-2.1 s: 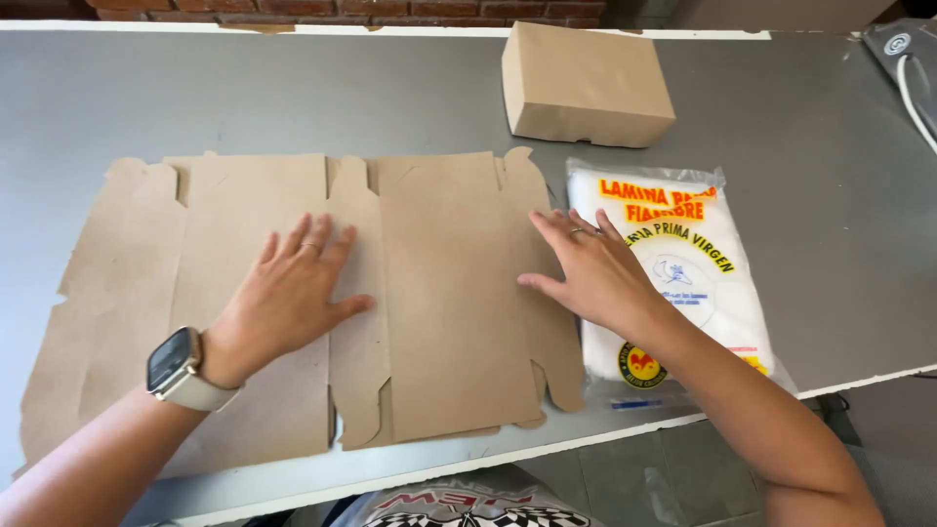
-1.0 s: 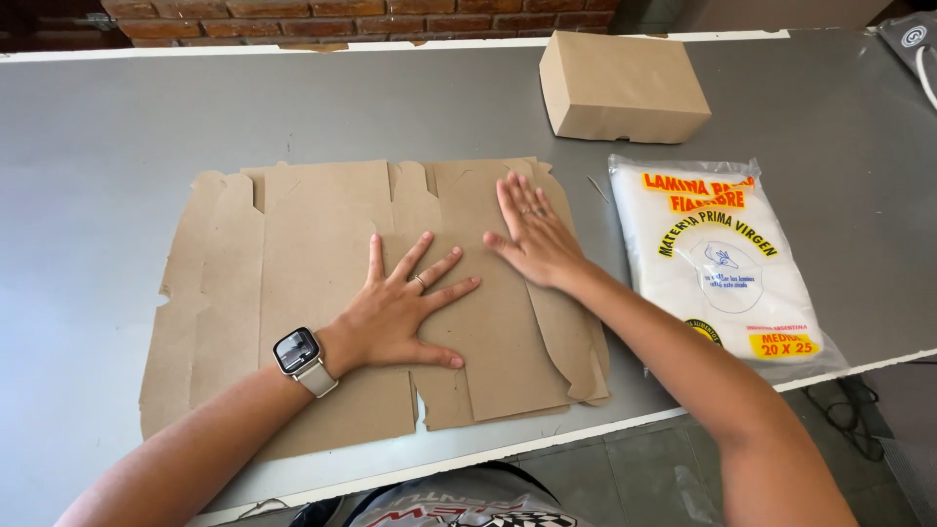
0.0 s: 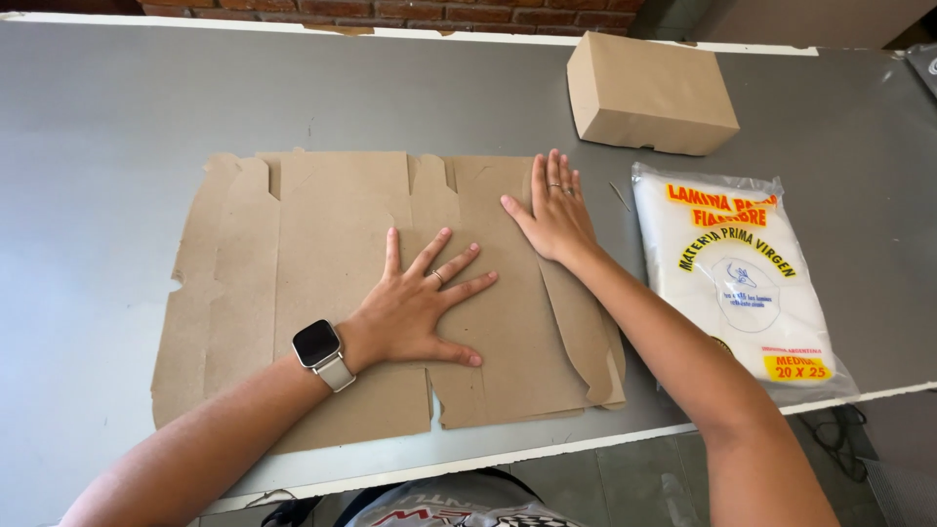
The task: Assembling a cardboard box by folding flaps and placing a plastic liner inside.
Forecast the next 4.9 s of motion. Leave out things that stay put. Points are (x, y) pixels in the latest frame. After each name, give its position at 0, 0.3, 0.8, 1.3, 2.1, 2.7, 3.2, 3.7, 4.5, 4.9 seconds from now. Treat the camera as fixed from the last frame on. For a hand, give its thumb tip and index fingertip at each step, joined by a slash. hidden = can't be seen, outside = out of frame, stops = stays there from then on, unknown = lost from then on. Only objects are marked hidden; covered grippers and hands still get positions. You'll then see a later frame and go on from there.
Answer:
brown cardboard box blank: (436, 285) (440, 285) (442, 288) (446, 283) (438, 294) (394, 300) (380, 296) stops
left hand: (483, 369)/(493, 279) (482, 369)/(492, 276) (435, 351)/(441, 258) (437, 346)/(443, 257) (429, 356)/(429, 253) (243, 219)/(287, 225) (339, 313)/(308, 220) (339, 316)/(311, 219) (341, 316)/(312, 220) (344, 315)/(284, 216)
right hand: (502, 200)/(539, 160) (514, 304)/(540, 246) (608, 328)/(613, 277) (560, 176)/(569, 144) (515, 217)/(497, 173) (293, 267)/(311, 163) (325, 254)/(320, 214) (376, 209)/(395, 161) (388, 197)/(387, 145) (409, 419)/(398, 301)

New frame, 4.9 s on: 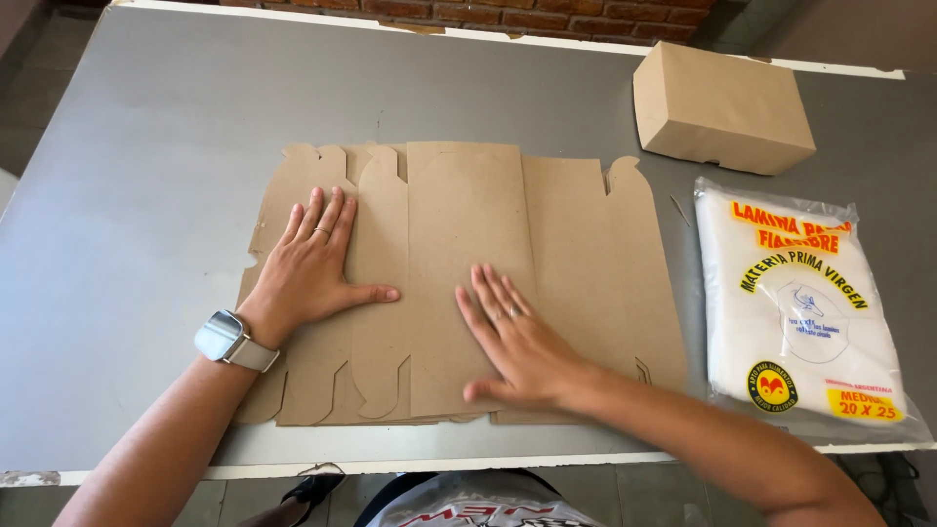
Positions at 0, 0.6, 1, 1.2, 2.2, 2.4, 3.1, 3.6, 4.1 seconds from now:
brown cardboard box blank: (432, 283) (471, 278) (488, 280) (496, 272) (514, 284) stops
left hand: (402, 301)/(353, 201) (479, 222)/(476, 213) (450, 178)/(416, 166) (463, 148)/(446, 145) (426, 267)/(408, 200) (350, 266)/(305, 199) (338, 254)/(324, 172) (459, 224)/(420, 201) (450, 218)/(426, 168)
right hand: (459, 407)/(454, 293) (567, 283)/(568, 231) (561, 283)/(571, 231) (605, 244)/(562, 218) (599, 350)/(584, 261) (554, 338)/(535, 267) (524, 363)/(486, 286) (490, 340)/(454, 290) (486, 343)/(453, 289)

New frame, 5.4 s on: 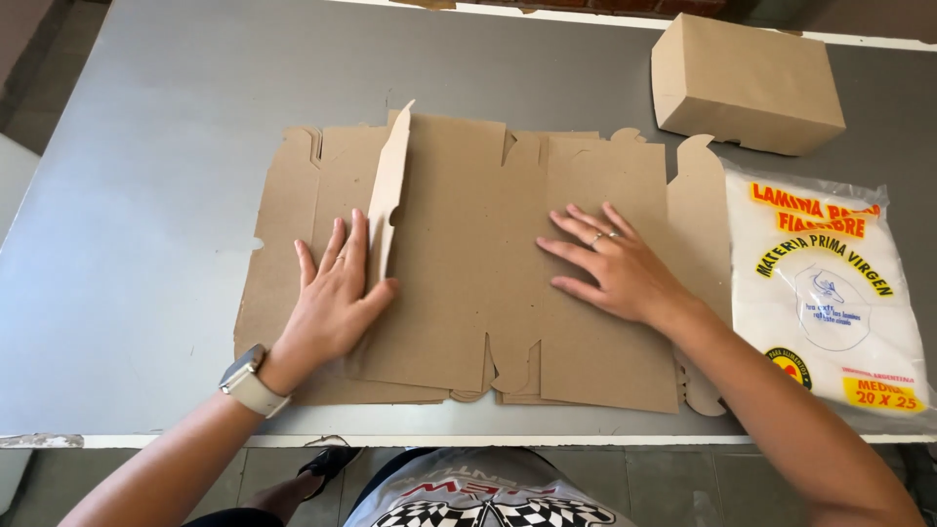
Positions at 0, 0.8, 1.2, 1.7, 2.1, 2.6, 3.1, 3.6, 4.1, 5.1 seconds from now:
brown cardboard box blank: (518, 263) (581, 264) (594, 270) (588, 271) (587, 267) (581, 271) (591, 266) (595, 277) (536, 276) (527, 267)
left hand: (398, 288)/(362, 215) (645, 306)/(635, 203) (672, 331)/(660, 252) (574, 193)/(540, 142) (578, 296)/(560, 220) (574, 142)/(533, 90) (576, 400)/(576, 292) (574, 245)/(557, 201) (342, 206)/(438, 186) (334, 291)/(366, 249)
right hand: (553, 285)/(540, 247) (724, 248)/(689, 176) (738, 251)/(701, 171) (602, 261)/(609, 203) (609, 253)/(606, 205) (600, 261)/(587, 223) (653, 226)/(652, 194) (742, 198)/(711, 153) (442, 300)/(452, 179) (457, 374)/(432, 284)

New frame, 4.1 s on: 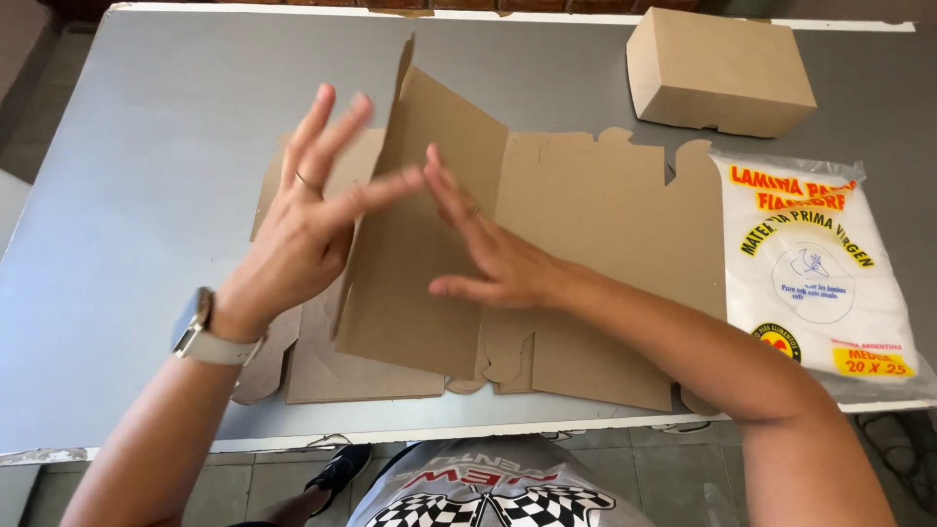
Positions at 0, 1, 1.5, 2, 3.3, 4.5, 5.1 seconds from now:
left hand: (325, 199)/(414, 172) (325, 290)/(355, 248) (314, 305)/(352, 253) (354, 168)/(390, 82) (414, 150)/(397, 88) (453, 218)/(439, 162) (463, 228)/(448, 160)
right hand: (427, 285)/(429, 166) (450, 363)/(420, 277) (451, 359)/(419, 278) (451, 353)/(419, 273) (513, 259)/(498, 216) (529, 210)/(537, 160) (571, 194)/(581, 126)

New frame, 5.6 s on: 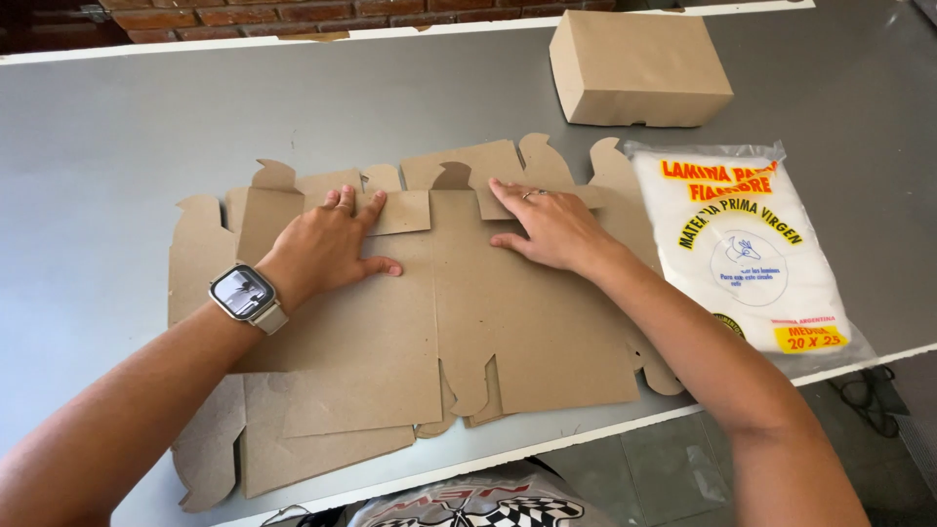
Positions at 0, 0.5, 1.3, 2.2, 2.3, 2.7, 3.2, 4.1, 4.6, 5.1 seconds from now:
brown cardboard box blank: (461, 290) (459, 289) (458, 286) (465, 290) (465, 290) (460, 282) (450, 259) stops
left hand: (404, 263)/(382, 194) (402, 265)/(378, 199) (403, 265)/(376, 199) (360, 240)/(331, 159) (459, 336)/(440, 243) (564, 405)/(580, 328) (538, 274)/(543, 268) (558, 352)/(590, 307) (505, 362)/(537, 312) (472, 401)/(455, 310)
right hand: (492, 241)/(494, 184) (538, 228)/(539, 188) (610, 182)/(603, 174) (652, 412)/(628, 266) (667, 436)/(622, 323) (669, 434)/(617, 320) (644, 305)/(627, 279) (623, 309)/(579, 300) (619, 306)/(577, 303) (642, 295)/(575, 300)

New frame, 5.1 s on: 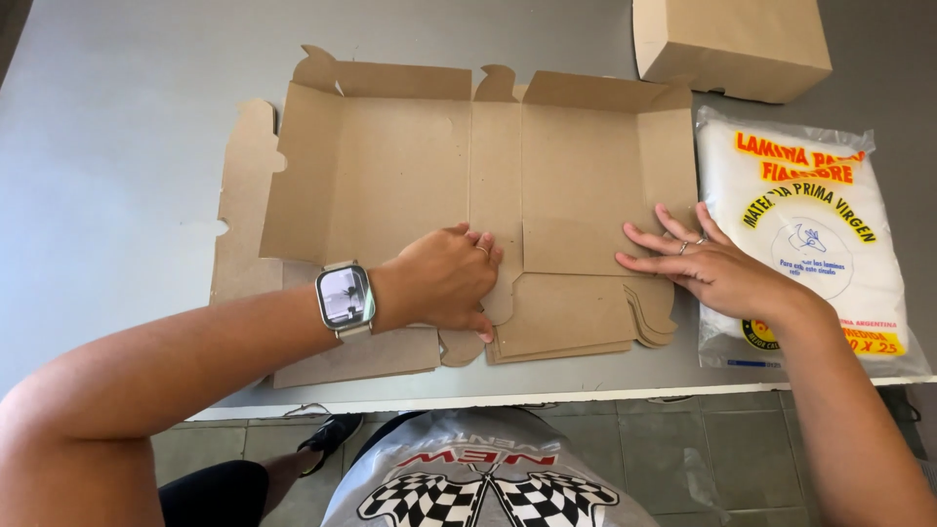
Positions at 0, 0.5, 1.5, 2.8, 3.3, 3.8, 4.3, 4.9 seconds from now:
brown cardboard box blank: (495, 193) (497, 189) (493, 184) (493, 184) (476, 176) (476, 176) (484, 180) (512, 191)
left hand: (493, 343)/(491, 252) (510, 261)/(537, 259) (443, 337)/(489, 261) (425, 249)/(470, 230) (270, 282)/(289, 212) (291, 242)/(276, 239) (348, 240)/(322, 242) (315, 111)/(319, 81)
right hand: (688, 267)/(616, 261) (680, 268)/(616, 260) (613, 266)/(612, 252) (591, 258)/(587, 221) (435, 283)/(412, 213) (398, 248)/(386, 229) (398, 263)/(395, 250) (422, 189)/(421, 162)

